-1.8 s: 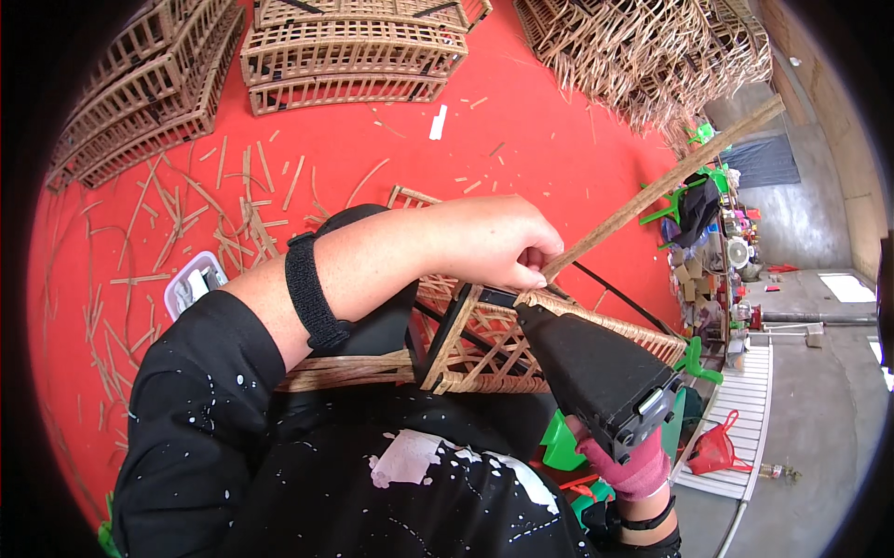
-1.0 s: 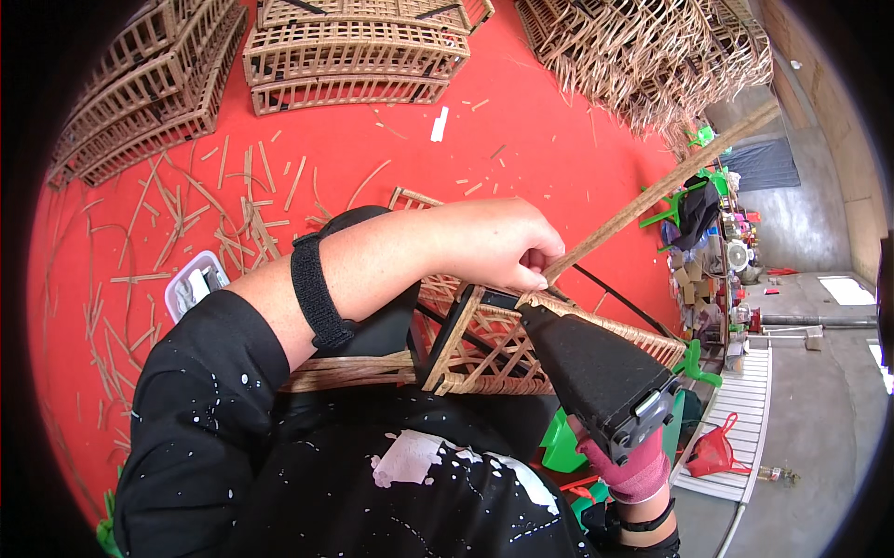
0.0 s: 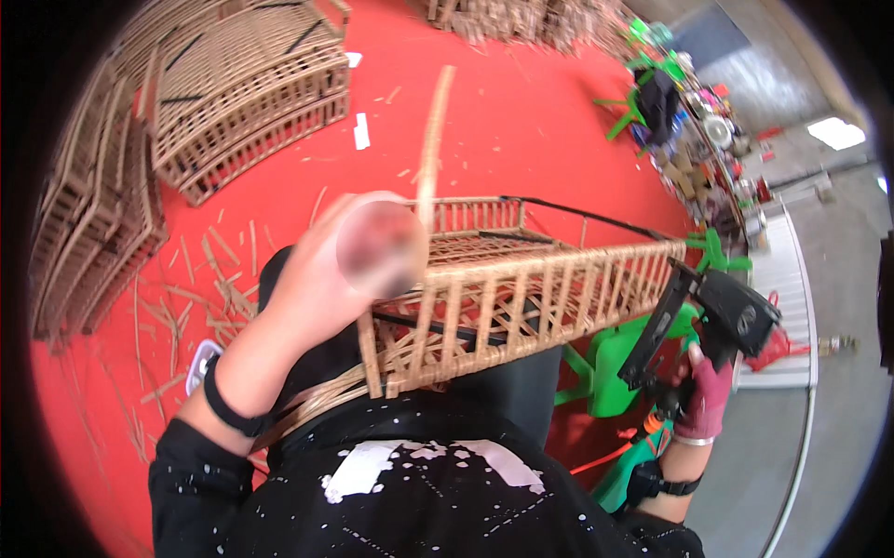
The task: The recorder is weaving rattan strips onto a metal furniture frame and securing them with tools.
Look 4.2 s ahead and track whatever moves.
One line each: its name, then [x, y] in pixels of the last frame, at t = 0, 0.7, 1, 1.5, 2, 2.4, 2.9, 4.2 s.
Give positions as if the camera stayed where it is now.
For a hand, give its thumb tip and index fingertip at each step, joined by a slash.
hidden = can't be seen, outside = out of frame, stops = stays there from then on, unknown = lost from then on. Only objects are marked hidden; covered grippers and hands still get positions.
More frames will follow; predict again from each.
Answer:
black pneumatic staple gun: [710, 324] [636, 365] [620, 361] stops
rattan-woven metal shelf frame: [517, 293] [560, 297] [549, 291] [530, 270] [480, 260] [463, 253] [464, 260] [511, 282]
flat rattan strip: [434, 153] [407, 198] [401, 223] [404, 199] hidden hidden hidden [420, 335]
left hand: [401, 264]/[399, 206] [389, 282]/[405, 251] [389, 299]/[404, 265] [391, 304]/[408, 271] [412, 306]/[413, 274] [404, 320]/[407, 293] [398, 394]/[396, 325] [416, 367]/[414, 385]
right hand: [694, 345]/[696, 328] [627, 372]/[622, 376] [628, 373]/[625, 371] [654, 360]/[656, 363] [515, 323]/[514, 283] [428, 326]/[413, 269] [433, 315]/[417, 267] [433, 303]/[430, 288]

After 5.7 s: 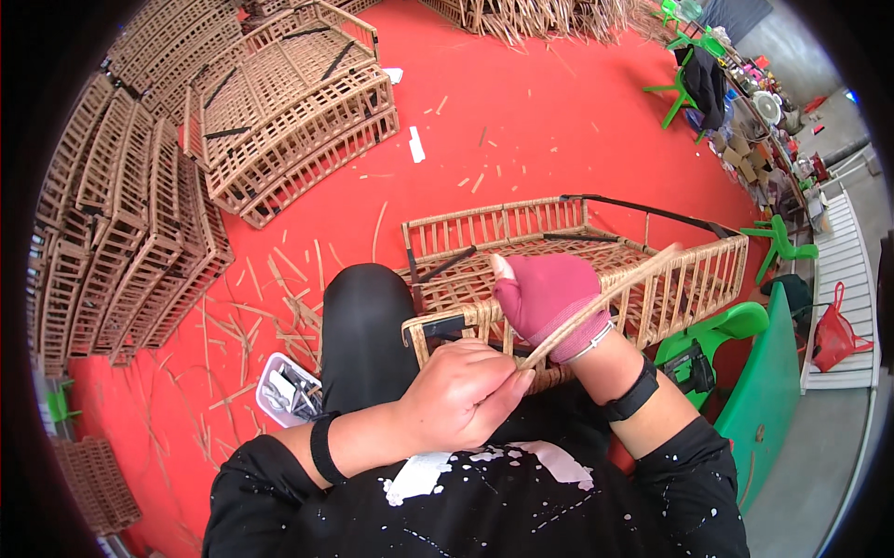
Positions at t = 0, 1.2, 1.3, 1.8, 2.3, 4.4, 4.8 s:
rattan-woven metal shelf frame: [587, 276] [606, 300] [604, 298] [580, 290] [569, 288] [569, 296] [573, 298]
flat rattan strip: [587, 310] [488, 192] [482, 202] [435, 183] [475, 243] [461, 319] [464, 372]
left hand: [523, 382]/[497, 395] [452, 215]/[457, 251] [451, 217]/[458, 248] [439, 223]/[438, 265] [460, 268]/[436, 289] [452, 380]/[442, 348] [459, 375]/[458, 357]
right hand: [496, 267]/[519, 287] [487, 272]/[505, 291] [487, 278]/[505, 291] [483, 284]/[507, 292] [466, 337]/[476, 291] [468, 334]/[454, 310] [470, 339]/[458, 318]

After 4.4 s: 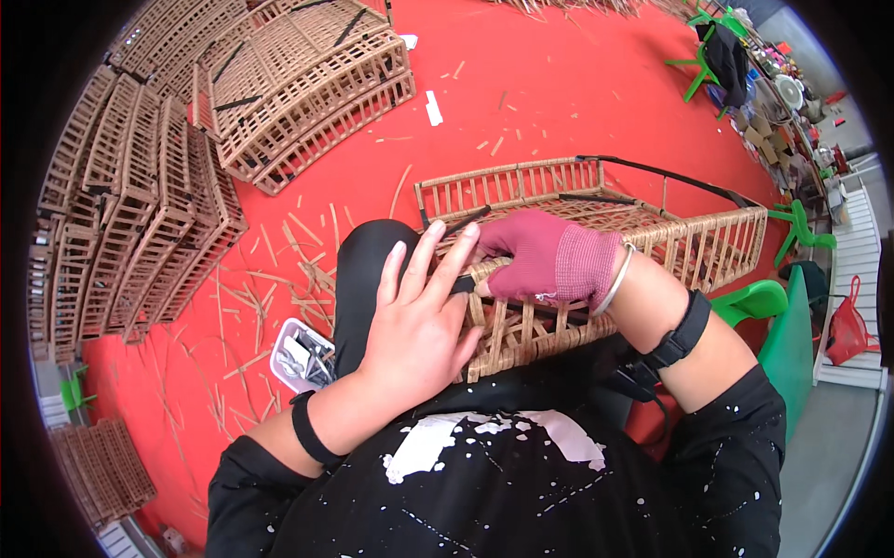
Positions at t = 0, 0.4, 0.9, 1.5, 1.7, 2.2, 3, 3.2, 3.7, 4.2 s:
rattan-woven metal shelf frame: [594, 251] [599, 253] [601, 249] [614, 256] [620, 260] [596, 249] [598, 256] [605, 255] [588, 263] [576, 263]
flat rattan strip: [482, 272] [484, 327] [462, 394] [481, 234] [467, 219] [430, 169] [477, 267] [418, 165] [441, 173] [440, 179]
left hand: [470, 337]/[462, 303] [479, 331]/[479, 310] [488, 379]/[500, 343] [500, 299]/[489, 356] [484, 281]/[478, 351] [456, 178]/[455, 215] [503, 276]/[476, 288] [453, 183]/[438, 224] [459, 189]/[429, 229] [457, 203]/[432, 241]
right hand: [489, 287]/[474, 264] [491, 291]/[478, 271] [493, 293]/[478, 269] [480, 298]/[492, 266] [479, 291]/[491, 262] [478, 295]/[493, 268] [474, 291]/[491, 269] [477, 288]/[491, 259] [479, 286]/[479, 247] [478, 289]/[474, 252]

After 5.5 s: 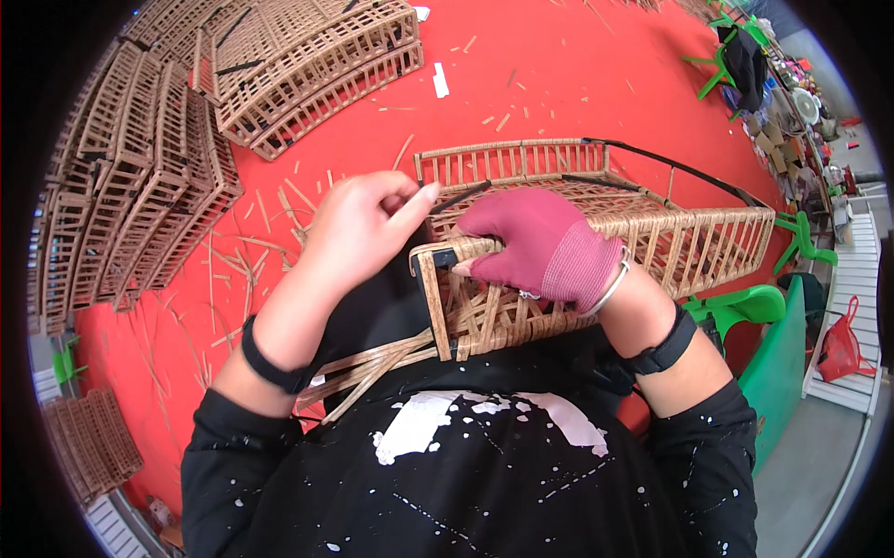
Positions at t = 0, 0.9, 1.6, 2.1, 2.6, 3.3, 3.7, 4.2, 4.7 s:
rattan-woven metal shelf frame: [594, 240] [612, 253] [610, 246] [618, 242] [611, 236] [580, 234] [572, 234] [561, 226] [560, 221]
flat rattan strip: [464, 251] hidden [454, 275] [433, 280] [438, 248] [442, 224] [451, 239] [455, 242] [442, 250]
left hand: [438, 205]/[416, 223] [437, 338]/[455, 313] [443, 367]/[469, 320] [459, 262]/[440, 357] [442, 121]/[442, 218] [439, 152]/[412, 193] [447, 176]/[414, 205] [456, 189]/[421, 212] [407, 244]/[423, 217]
right hand: [471, 274]/[473, 242] [475, 273]/[465, 261] [467, 283]/[465, 263] [468, 265]/[471, 241] [468, 253]/[473, 246] [464, 271]/[472, 235] [461, 270]/[457, 229] [462, 270]/[456, 230] [453, 275]/[459, 257]

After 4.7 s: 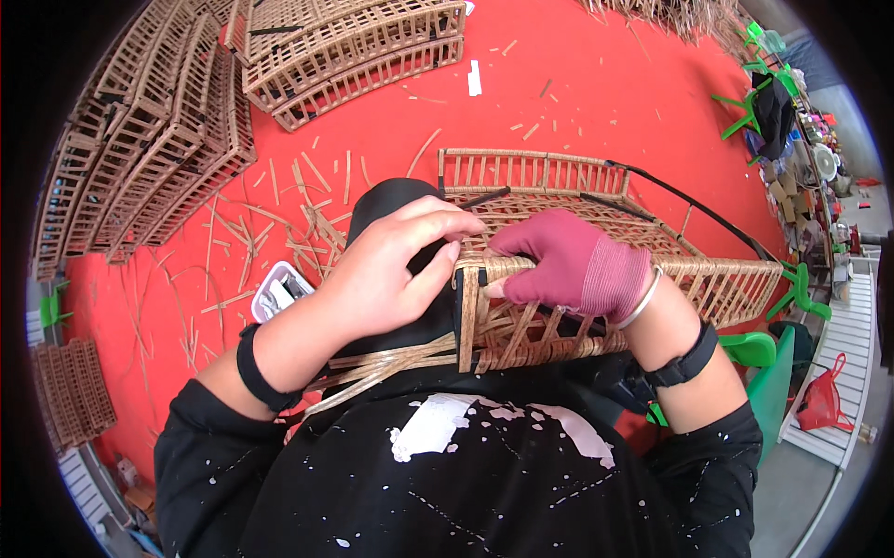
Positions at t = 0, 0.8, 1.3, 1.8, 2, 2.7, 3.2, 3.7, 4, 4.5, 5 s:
rattan-woven metal shelf frame: [608, 258] [635, 292] [651, 287] [638, 280] [632, 282] [613, 275] [608, 275] [630, 276] [647, 283] stops
flat rattan strip: [486, 265] [490, 332] [507, 292] [477, 258] [476, 256] [486, 247] [495, 248] [498, 251] [508, 272] [478, 263] [473, 257]
left hand: [455, 254]/[475, 230] [473, 340]/[503, 325] [481, 329]/[493, 323] [486, 231]/[485, 234] [482, 232]/[477, 242] [492, 265]/[489, 256] [493, 253]/[486, 242] [497, 249]/[493, 243] [503, 263]/[504, 253] [480, 242]/[479, 239] [476, 238]/[475, 240]
right hand: [497, 294]/[501, 274] [495, 300]/[497, 298] [511, 311]/[505, 279] [498, 299]/[510, 266] [495, 301]/[510, 269] [496, 301]/[504, 271] [500, 301]/[503, 266] [504, 297]/[504, 263] stops

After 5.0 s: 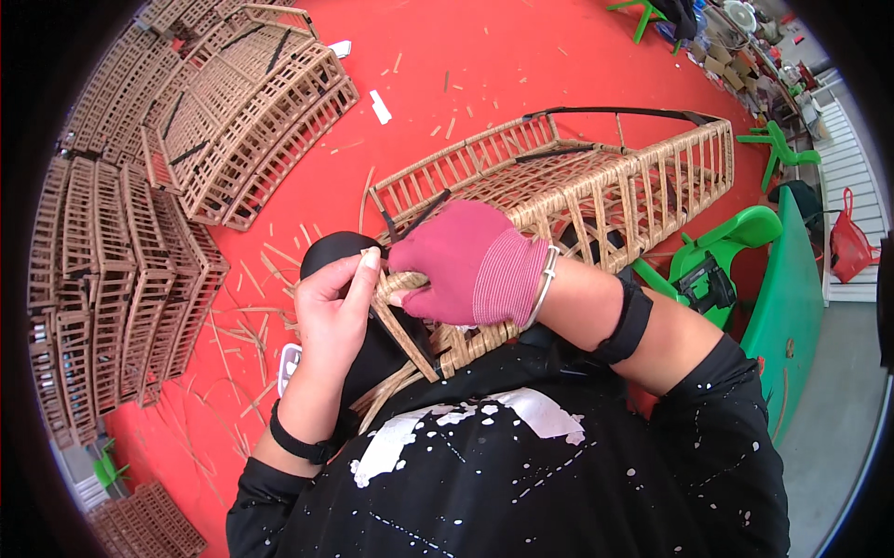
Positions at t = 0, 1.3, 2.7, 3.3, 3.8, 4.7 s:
black pneumatic staple gun: [705, 286] [702, 290] [719, 274] [743, 257] [761, 242] [699, 255]
rattan-woven metal shelf frame: [559, 216] [550, 217] [505, 217] [483, 226] [481, 228] [443, 246]
flat rattan strip: [381, 275] [372, 274] [382, 267] [394, 263] stops
right hand: [412, 301]/[410, 263] [722, 296]/[709, 302] [729, 274]/[724, 277] [737, 267]/[733, 267] [750, 259]/[745, 238] [654, 340]/[658, 286]

